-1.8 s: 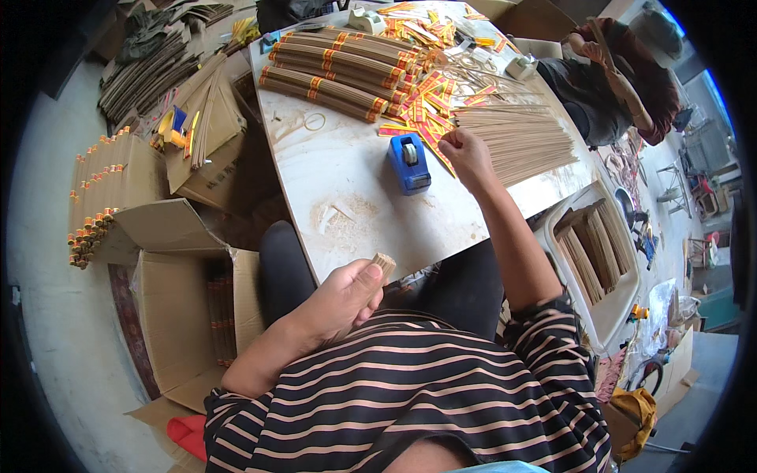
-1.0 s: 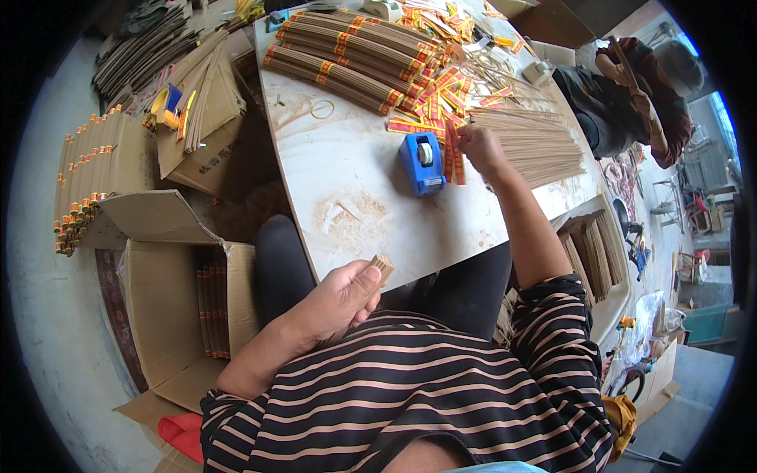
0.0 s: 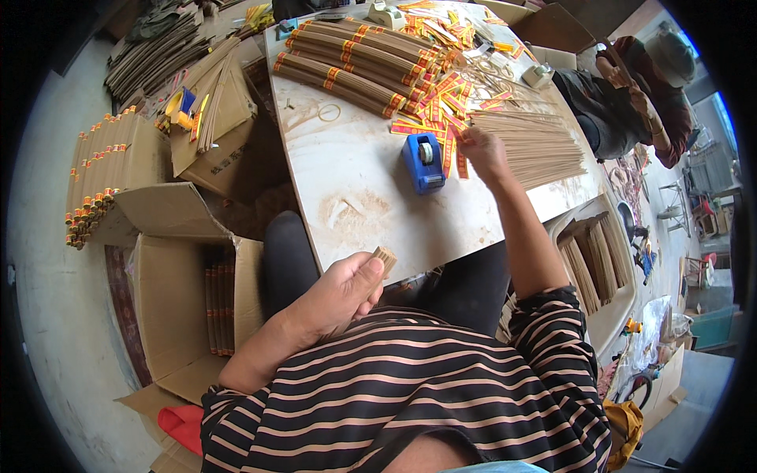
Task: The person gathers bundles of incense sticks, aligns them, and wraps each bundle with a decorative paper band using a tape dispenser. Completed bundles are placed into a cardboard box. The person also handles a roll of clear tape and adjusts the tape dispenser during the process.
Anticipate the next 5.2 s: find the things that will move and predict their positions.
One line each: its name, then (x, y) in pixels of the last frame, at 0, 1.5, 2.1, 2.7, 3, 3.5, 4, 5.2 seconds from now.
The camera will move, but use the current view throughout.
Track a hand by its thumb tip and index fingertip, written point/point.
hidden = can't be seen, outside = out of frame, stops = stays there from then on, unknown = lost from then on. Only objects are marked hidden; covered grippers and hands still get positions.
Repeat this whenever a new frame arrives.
bundle of incense sticks: (358, 292) (382, 310) (382, 313) (382, 305) (392, 309) (401, 327) (403, 342) (399, 359)
red and yellow paper band: (459, 134) (404, 282) (408, 287) (405, 276) (414, 280) (430, 306) (429, 315) (440, 338)
left hand: (381, 259)/(387, 282) (394, 290)/(414, 288) (397, 288)/(407, 307) (402, 285)/(403, 277) (409, 292)/(398, 261) (430, 318)/(406, 250) (441, 326)/(414, 262) (432, 314)/(447, 292)
right hand: (459, 144)/(461, 142) (406, 293)/(407, 298) (408, 298)/(418, 304) (410, 291)/(418, 283) (414, 298)/(410, 284) (431, 322)/(418, 303) (439, 327)/(428, 315) (450, 358)/(436, 345)

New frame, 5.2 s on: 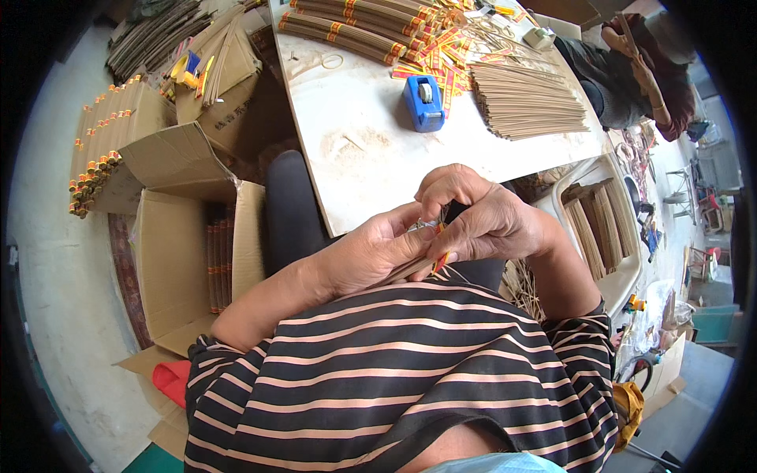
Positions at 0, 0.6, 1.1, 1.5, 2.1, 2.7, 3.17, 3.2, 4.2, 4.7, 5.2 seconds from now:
bundle of incense sticks: (396, 274) (378, 244) (372, 264) (377, 255) (377, 242) (372, 263) (380, 265) (382, 261) (326, 249) (329, 193) (357, 176)
red and yellow paper band: (440, 251) (405, 208) (413, 226) (427, 226) (407, 204) (417, 220) (427, 212) (428, 213) (374, 159) (391, 105) (413, 88)
left hand: (431, 223)/(447, 210) (409, 214)/(404, 202) (414, 234)/(424, 234) (413, 208)/(421, 213) (407, 203)/(415, 208) (404, 203)/(432, 217) (425, 220)/(434, 222) (426, 224)/(433, 225) (374, 157)/(380, 173) (393, 102)/(393, 123) (417, 86)/(416, 103)
right hand: (451, 269)/(435, 252) (416, 217)/(420, 222) (414, 202)/(423, 202) (458, 193)/(448, 185) (421, 215)/(420, 226) (423, 230)/(419, 203) (426, 236)/(429, 203) (427, 238)/(430, 205) (468, 108)/(467, 108) (430, 110)/(433, 117) (438, 117)/(439, 121)

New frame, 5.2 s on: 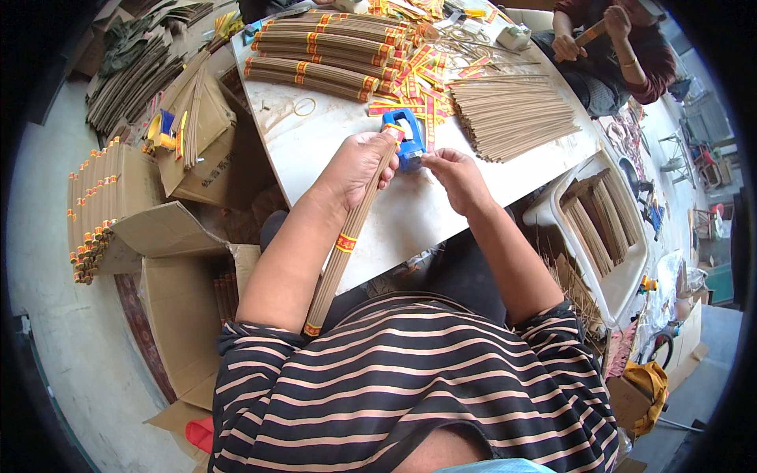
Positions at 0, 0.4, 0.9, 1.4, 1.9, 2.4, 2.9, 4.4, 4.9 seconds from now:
bundle of incense sticks: (348, 239) (342, 242) (340, 239) (362, 212) (360, 213) (361, 212) (351, 230) (349, 318) (356, 324)
red and yellow paper band: (392, 134) (387, 133) (385, 132) (405, 120) (407, 121) (408, 122) (403, 129) (408, 206) (417, 215)
strip of clear tape: (420, 156) (416, 156) (418, 160) (420, 169) (419, 167) (415, 163) (464, 172) (418, 210) (422, 219)
left hand: (395, 131)/(397, 149) (386, 131)/(391, 150) (386, 130)/(391, 148) (411, 117)/(410, 133) (413, 120)/(413, 135) (414, 121)/(413, 136) (409, 131)/(408, 150) (406, 215)/(421, 221) (401, 218)/(422, 228)
right hand: (423, 155)/(425, 158) (417, 160)/(422, 165) (423, 169)/(427, 175) (422, 175)/(425, 180) (421, 168)/(423, 177) (414, 164)/(416, 173) (467, 171)/(467, 182) (416, 217)/(441, 220) (419, 226)/(443, 226)

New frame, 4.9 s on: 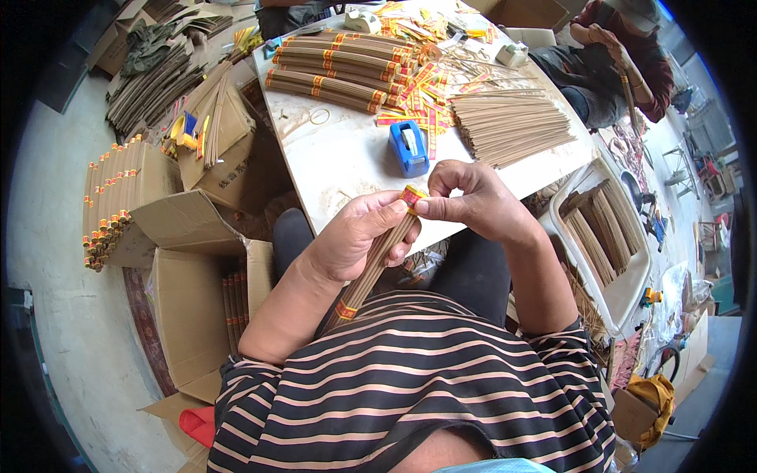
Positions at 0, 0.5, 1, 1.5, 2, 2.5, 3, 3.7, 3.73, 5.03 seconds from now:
bundle of incense sticks: (356, 296) (358, 297) (360, 296) (373, 293) (402, 292) (433, 320) (468, 346) (479, 302) (480, 302) (468, 307)
red and yellow paper band: (413, 199) (418, 199) (410, 202) (420, 215) (431, 231) (444, 263) (479, 298) (479, 265) (481, 264) (472, 265)
black mesh bag with straps: hidden hidden hidden hidden hidden hidden (465, 327) (453, 343) (453, 344) (465, 347)
left hand: (399, 199)/(418, 211) (410, 188)/(422, 218) (396, 180)/(423, 184) (407, 192)/(439, 181) (419, 204)/(448, 223) (437, 239)/(461, 267) (482, 281)/(480, 299) (483, 249)/(477, 267) (485, 249)/(479, 267) (475, 252)/(468, 267)
right hand: (415, 207)/(437, 210) (417, 208)/(436, 209) (416, 214)/(436, 204) (428, 229)/(432, 207) (443, 236)/(438, 225) (503, 313)/(502, 305) (457, 340)/(455, 340) (452, 356)/(449, 360) (451, 356)/(448, 359) (453, 353)/(458, 356)

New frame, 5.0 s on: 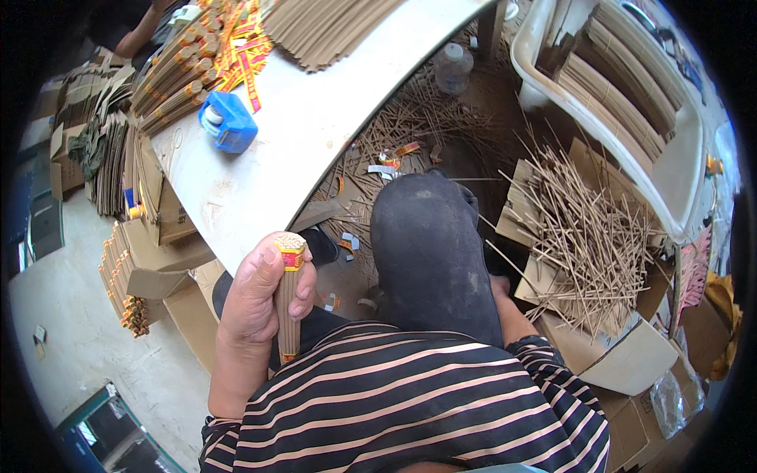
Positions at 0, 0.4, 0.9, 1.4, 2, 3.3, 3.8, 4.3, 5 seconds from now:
bundle of incense sticks: (289, 329) (259, 358) (247, 383) (226, 359) (206, 346) (202, 384) (212, 387) (213, 392) (222, 376)
red and yellow paper band: (291, 257) (255, 290) (237, 326) (225, 308) (204, 300) (182, 334) (188, 340) (187, 343) (199, 301)
black mesh bag with straps: (493, 270) (508, 258) (492, 239) (510, 251) (485, 256) outside (549, 333) (476, 244) (498, 219)
left hand: (270, 246)/(303, 254) (234, 284)/(270, 284) (214, 322)/(250, 319) (203, 301)/(239, 302) (184, 294)/(217, 294) (163, 333)/(190, 326) (170, 339)/(190, 329) (169, 343)/(194, 335) (179, 299)/(210, 300)
right hand: (479, 281)/(490, 281) (482, 272)/(497, 267) (472, 266)/(495, 251) (491, 280)/(505, 266) (488, 306)/(501, 262) (445, 355)/(461, 283) (553, 437)/(632, 266) (474, 274)/(492, 238) (488, 259)/(507, 244)

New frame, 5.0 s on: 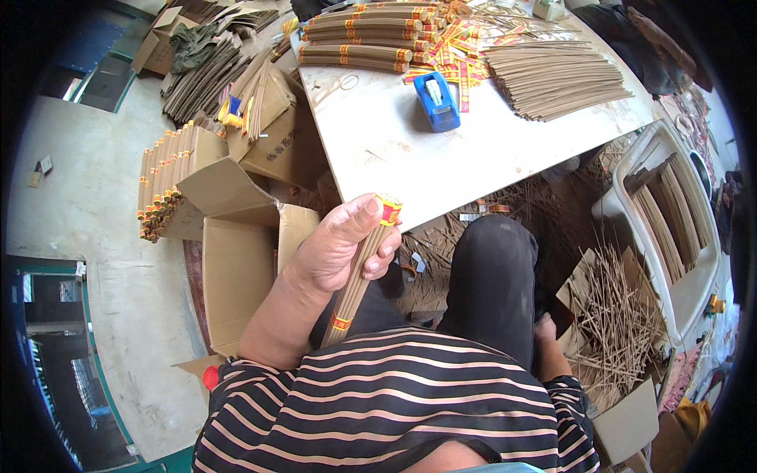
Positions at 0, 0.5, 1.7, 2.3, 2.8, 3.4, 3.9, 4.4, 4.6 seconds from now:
bundle of incense sticks: (348, 305) (403, 269) (354, 273) (354, 261) (317, 282) (190, 266) (297, 278) hidden hidden
red and yellow paper band: (388, 213) (428, 184) (219, 139) (239, 135) (186, 164) hidden hidden hidden hidden
left hand: (369, 197)/(394, 219) (418, 170)/(435, 188) (219, 128)/(251, 139) (252, 117)/(273, 133) (220, 166)/(254, 175) (180, 245)/(183, 243) (300, 275)/(292, 268) (314, 279)/(315, 275) (292, 269)/(288, 266)
right hand: (525, 324)/(543, 318) (515, 320)/(520, 323) (390, 330)/(408, 316) (388, 329)/(393, 322) (378, 360)/(400, 356) (463, 248)/(460, 247) (461, 237)/(462, 238) (458, 233)/(462, 234) (468, 183)/(480, 175)

